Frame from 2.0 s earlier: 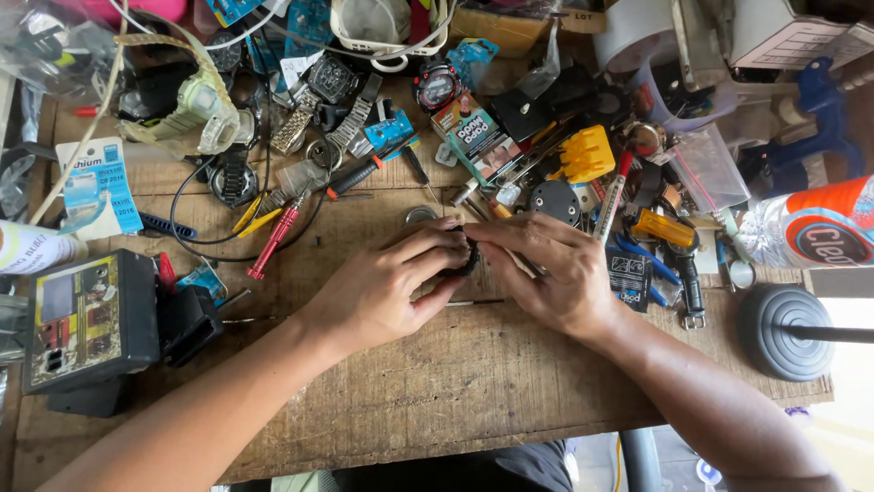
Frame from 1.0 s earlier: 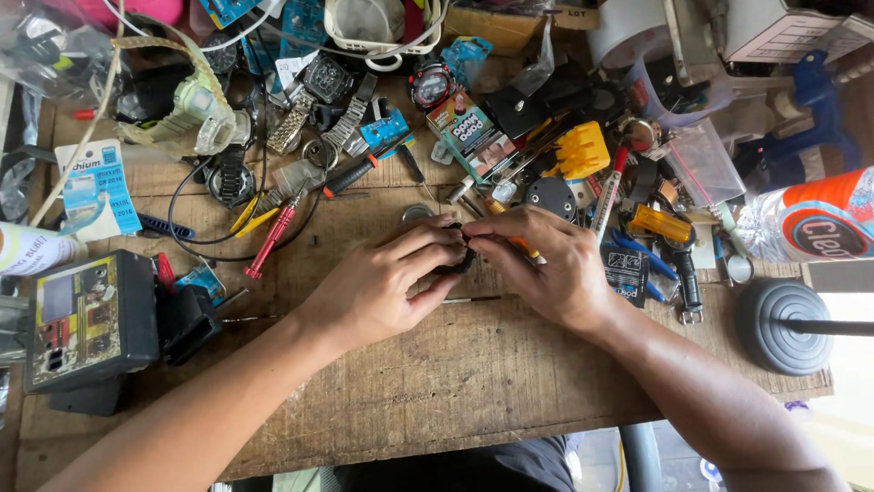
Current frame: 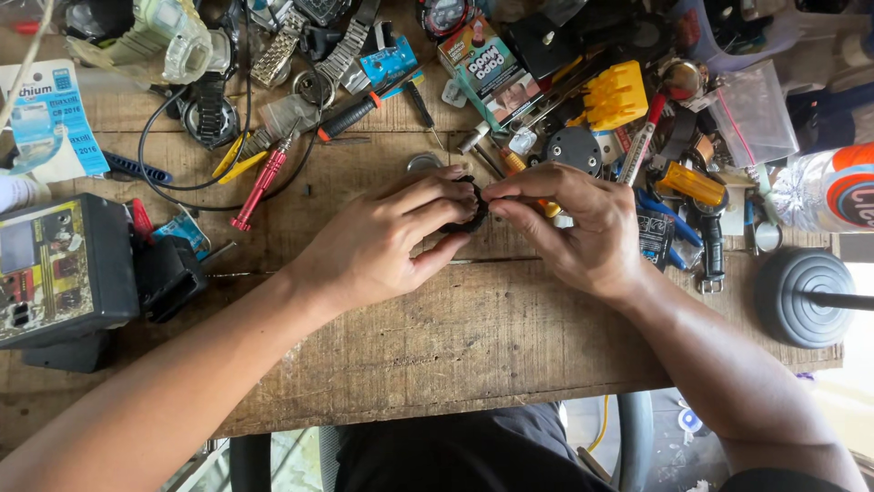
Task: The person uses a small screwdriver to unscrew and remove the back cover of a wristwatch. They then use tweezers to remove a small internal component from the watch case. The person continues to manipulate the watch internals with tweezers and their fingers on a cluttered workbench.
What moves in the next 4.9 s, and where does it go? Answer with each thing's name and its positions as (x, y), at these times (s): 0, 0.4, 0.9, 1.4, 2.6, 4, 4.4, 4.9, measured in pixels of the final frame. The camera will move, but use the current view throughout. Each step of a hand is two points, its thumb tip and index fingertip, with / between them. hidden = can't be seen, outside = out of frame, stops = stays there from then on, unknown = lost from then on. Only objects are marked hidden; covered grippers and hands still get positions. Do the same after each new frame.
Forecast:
right hand: (497, 203)/(496, 190) (497, 202)/(493, 189) (494, 212)/(507, 195) (487, 216)/(479, 203) (481, 216)/(486, 192) (485, 215)/(482, 198) (494, 220)/(484, 204) (482, 226)/(484, 206)

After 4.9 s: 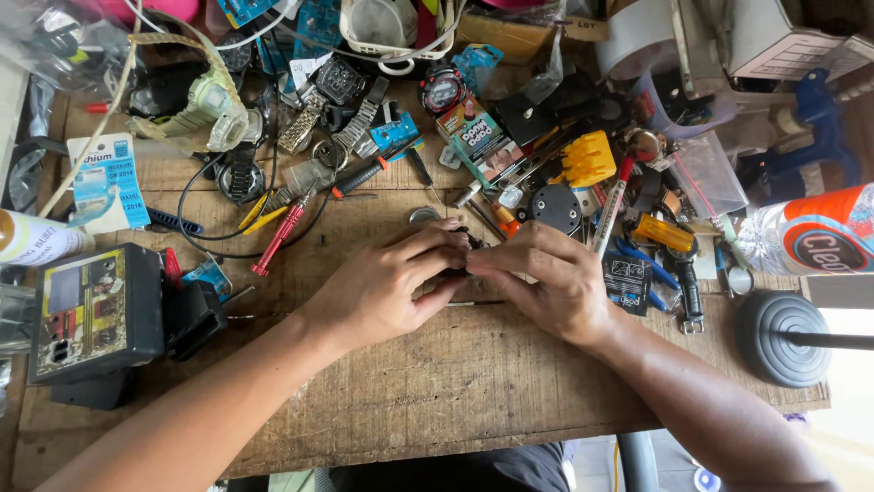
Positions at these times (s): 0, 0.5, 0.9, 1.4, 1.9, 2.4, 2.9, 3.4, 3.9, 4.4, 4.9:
left hand: (464, 282)/(467, 267) (463, 281)/(469, 266) (462, 285)/(465, 267) (463, 283)/(469, 263) (461, 285)/(470, 266) (462, 285)/(467, 269) (445, 274)/(466, 265) (417, 269)/(448, 282) (462, 285)/(459, 233) (467, 300)/(470, 236) (459, 300)/(467, 241)
right hand: (474, 271)/(474, 254) (479, 263)/(471, 250) (479, 268)/(488, 251) (476, 262)/(470, 248) (482, 263)/(475, 250) (484, 270)/(490, 251) (502, 253)/(504, 238) stops

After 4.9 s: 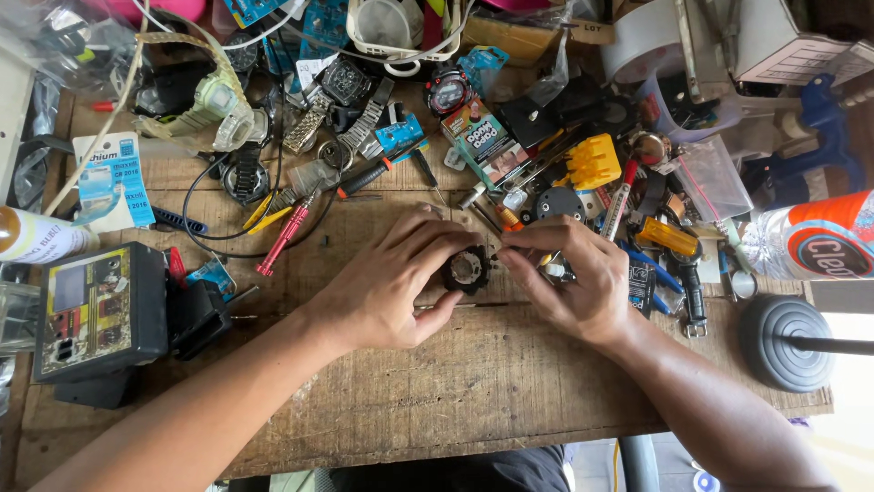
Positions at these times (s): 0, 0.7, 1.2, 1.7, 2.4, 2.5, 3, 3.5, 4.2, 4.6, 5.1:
left hand: (464, 302)/(472, 242) (470, 305)/(469, 240) (469, 304)/(457, 260) (469, 303)/(450, 267) (469, 303)/(452, 266) (469, 303)/(453, 264) (469, 303)/(453, 262) (474, 302)/(462, 257) stops
right hand: (507, 251)/(508, 236) (495, 249)/(501, 235) (494, 247)/(501, 234) (495, 247)/(499, 233) (492, 247)/(497, 232) (492, 246)/(497, 230) (491, 245)/(497, 230) (480, 252)/(492, 235) (485, 248)/(478, 236) stops

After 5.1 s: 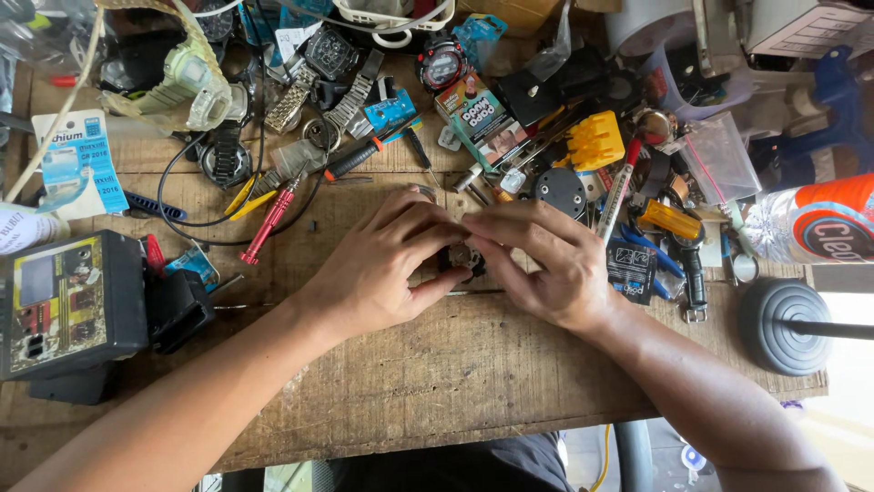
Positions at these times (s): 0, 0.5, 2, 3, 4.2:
right hand: (476, 238)/(473, 222) (475, 238)/(474, 221) (500, 225)/(492, 210) (494, 226)/(486, 213) (477, 242)/(471, 228)

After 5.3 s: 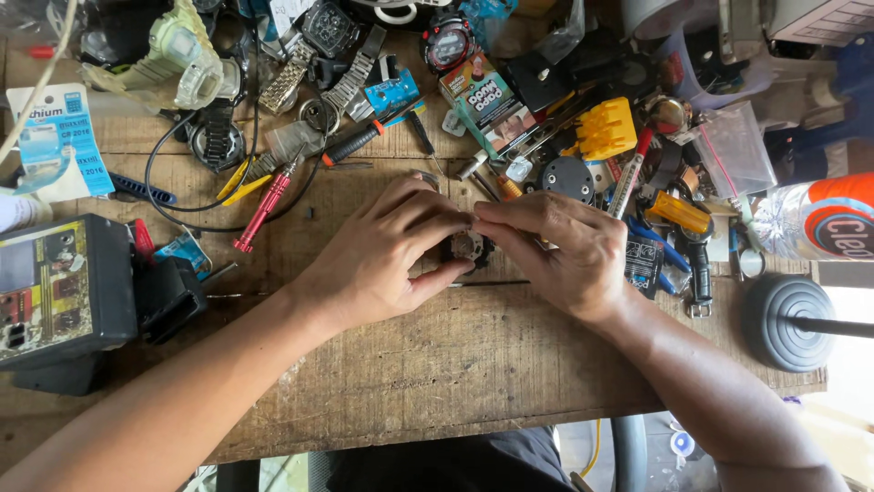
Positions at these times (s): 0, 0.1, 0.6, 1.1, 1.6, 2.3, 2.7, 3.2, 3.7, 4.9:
left hand: (472, 269)/(470, 225) (472, 269)/(472, 225) (470, 267)/(464, 227) (473, 267)/(467, 224) (476, 275)/(478, 217) (475, 285)/(467, 219) (476, 284)/(457, 218) (409, 193)/(391, 155) (426, 224)/(414, 176) (460, 297)/(459, 205)
right hand: (478, 231)/(485, 212) (476, 232)/(485, 213) (484, 230)/(473, 217) (476, 231)/(482, 212) (490, 224)/(503, 206) (511, 218)/(517, 206) (508, 219)/(514, 210) (550, 182)/(542, 174) (525, 194)/(523, 182) (512, 213)/(524, 201)

